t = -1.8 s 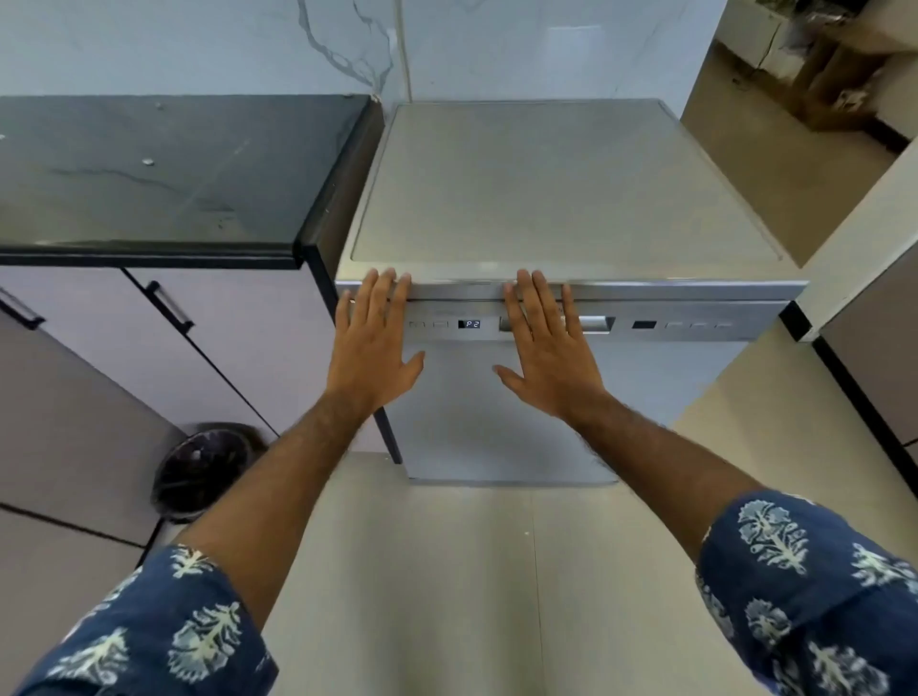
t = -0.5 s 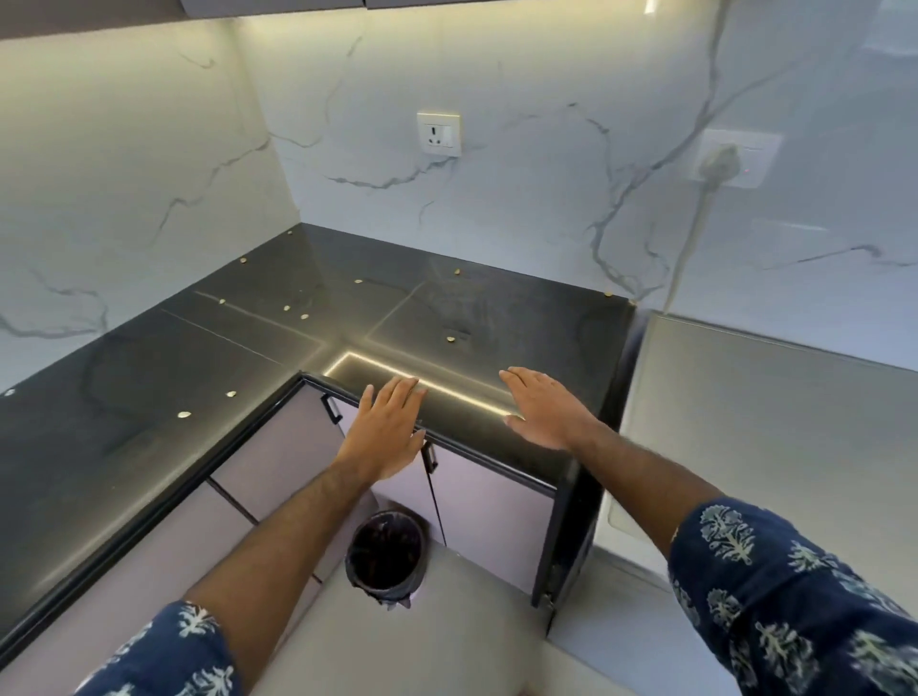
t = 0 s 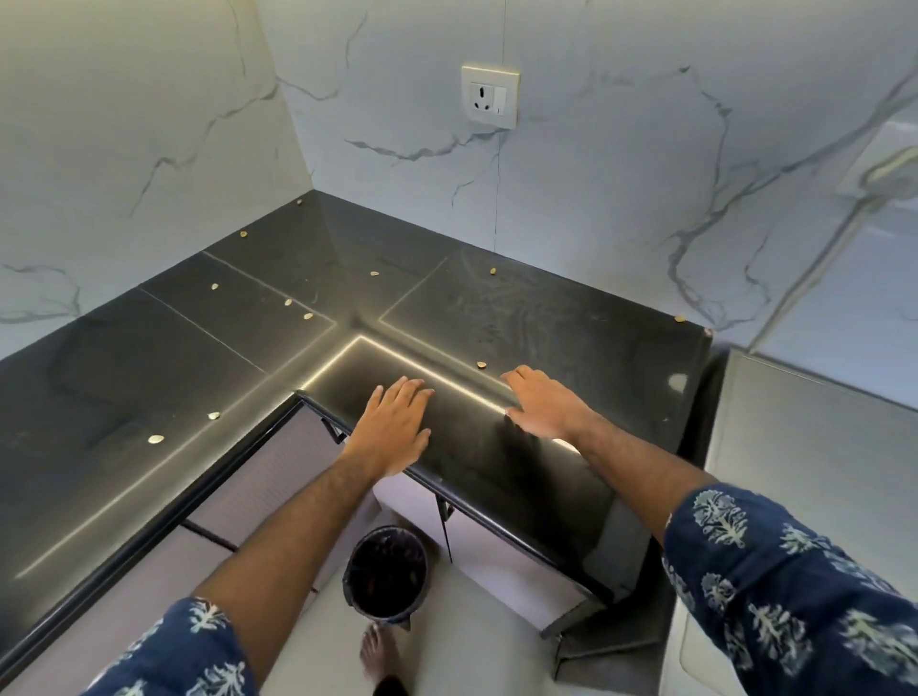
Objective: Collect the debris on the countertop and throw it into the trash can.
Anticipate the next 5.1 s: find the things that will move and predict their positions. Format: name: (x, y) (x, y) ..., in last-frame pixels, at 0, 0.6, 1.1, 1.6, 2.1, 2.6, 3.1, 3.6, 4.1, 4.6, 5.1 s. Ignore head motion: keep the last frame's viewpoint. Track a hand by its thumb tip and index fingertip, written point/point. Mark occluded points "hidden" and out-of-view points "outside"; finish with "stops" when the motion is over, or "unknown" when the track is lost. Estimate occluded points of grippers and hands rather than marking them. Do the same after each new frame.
left hand: (429, 426)/(430, 383) (427, 394)/(429, 376) (511, 346)/(514, 334) (535, 338)/(539, 320) (509, 318)/(505, 297) (497, 270)/(494, 268) (429, 319)/(454, 313) (246, 353)/(258, 350) (146, 429)/(143, 418) (157, 437)/(148, 434) (148, 403)/(139, 403)
right hand: (508, 409)/(508, 384) (476, 371)/(471, 369) (601, 332)/(598, 333) (678, 321)/(678, 314) (592, 303)/(597, 315) (527, 313)/(528, 327) (520, 316)/(530, 333) (314, 346)/(307, 358) (197, 412)/(204, 402) (199, 409)/(211, 407) (229, 378)/(231, 377)

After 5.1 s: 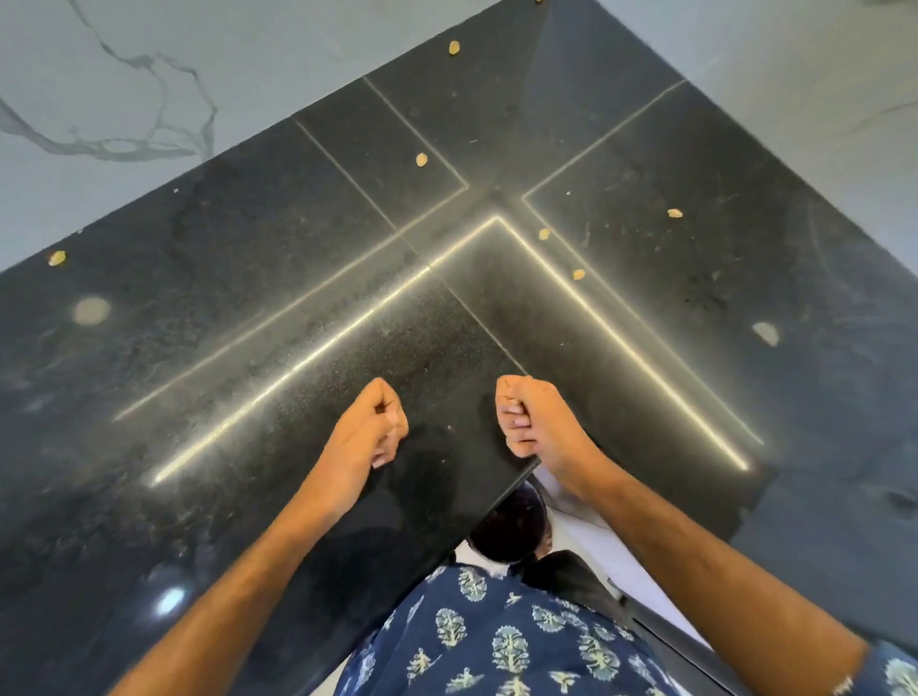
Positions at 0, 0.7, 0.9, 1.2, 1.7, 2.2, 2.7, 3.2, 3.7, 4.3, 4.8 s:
left hand: (397, 423)/(389, 426) (539, 260)/(540, 268) (544, 245)/(533, 237) (555, 238)/(540, 219) (550, 241)/(530, 231) (551, 248)/(528, 246) (565, 243)/(563, 247) (527, 271)/(542, 253) (362, 232)/(380, 226) (346, 242)/(356, 240) (341, 245)/(348, 236)
right hand: (507, 399)/(523, 412) (592, 270)/(591, 258) (580, 273)/(581, 261) (581, 271)/(588, 270) (609, 263)/(618, 273) (715, 244)/(719, 238) (686, 208)/(686, 208) (684, 217)/(693, 216) (531, 202)/(515, 192) (412, 157)/(425, 157) (408, 170)/(431, 173)

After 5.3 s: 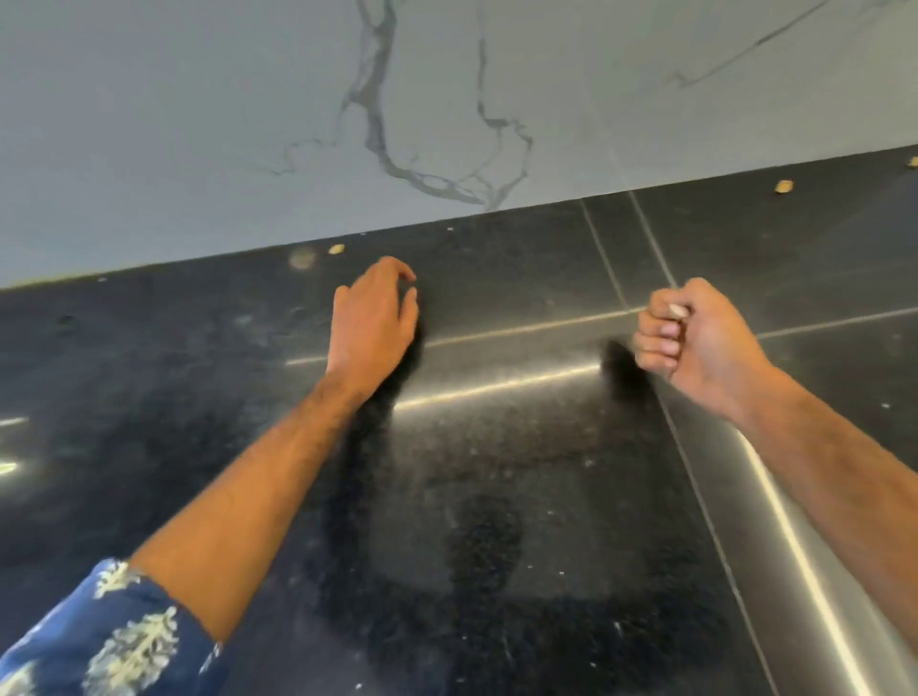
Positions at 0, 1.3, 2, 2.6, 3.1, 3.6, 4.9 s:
left hand: (409, 292)/(408, 280) (337, 276)/(331, 272) (678, 276)/(685, 302) (751, 234)/(755, 243) (757, 232)/(760, 242) (760, 234)/(763, 243) (782, 245)/(787, 253)
right hand: (655, 302)/(681, 315) (609, 412)/(615, 426) (841, 413)/(811, 405) (884, 249)/(868, 263) (791, 175)/(811, 179) outside outside

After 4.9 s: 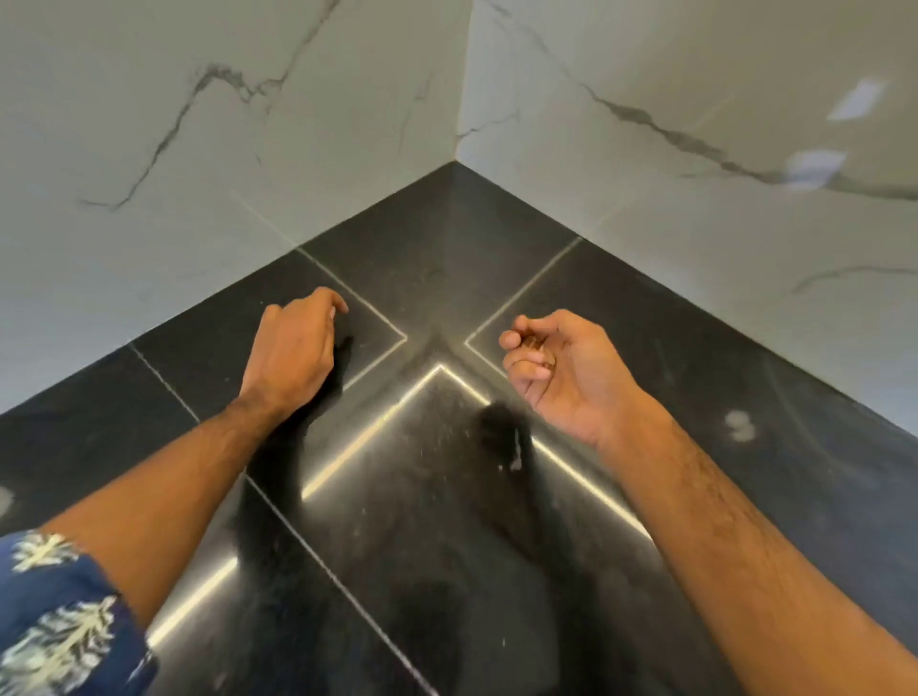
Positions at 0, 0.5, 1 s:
left hand: (323, 308)/(338, 310) outside outside
right hand: (527, 325)/(528, 328) outside outside

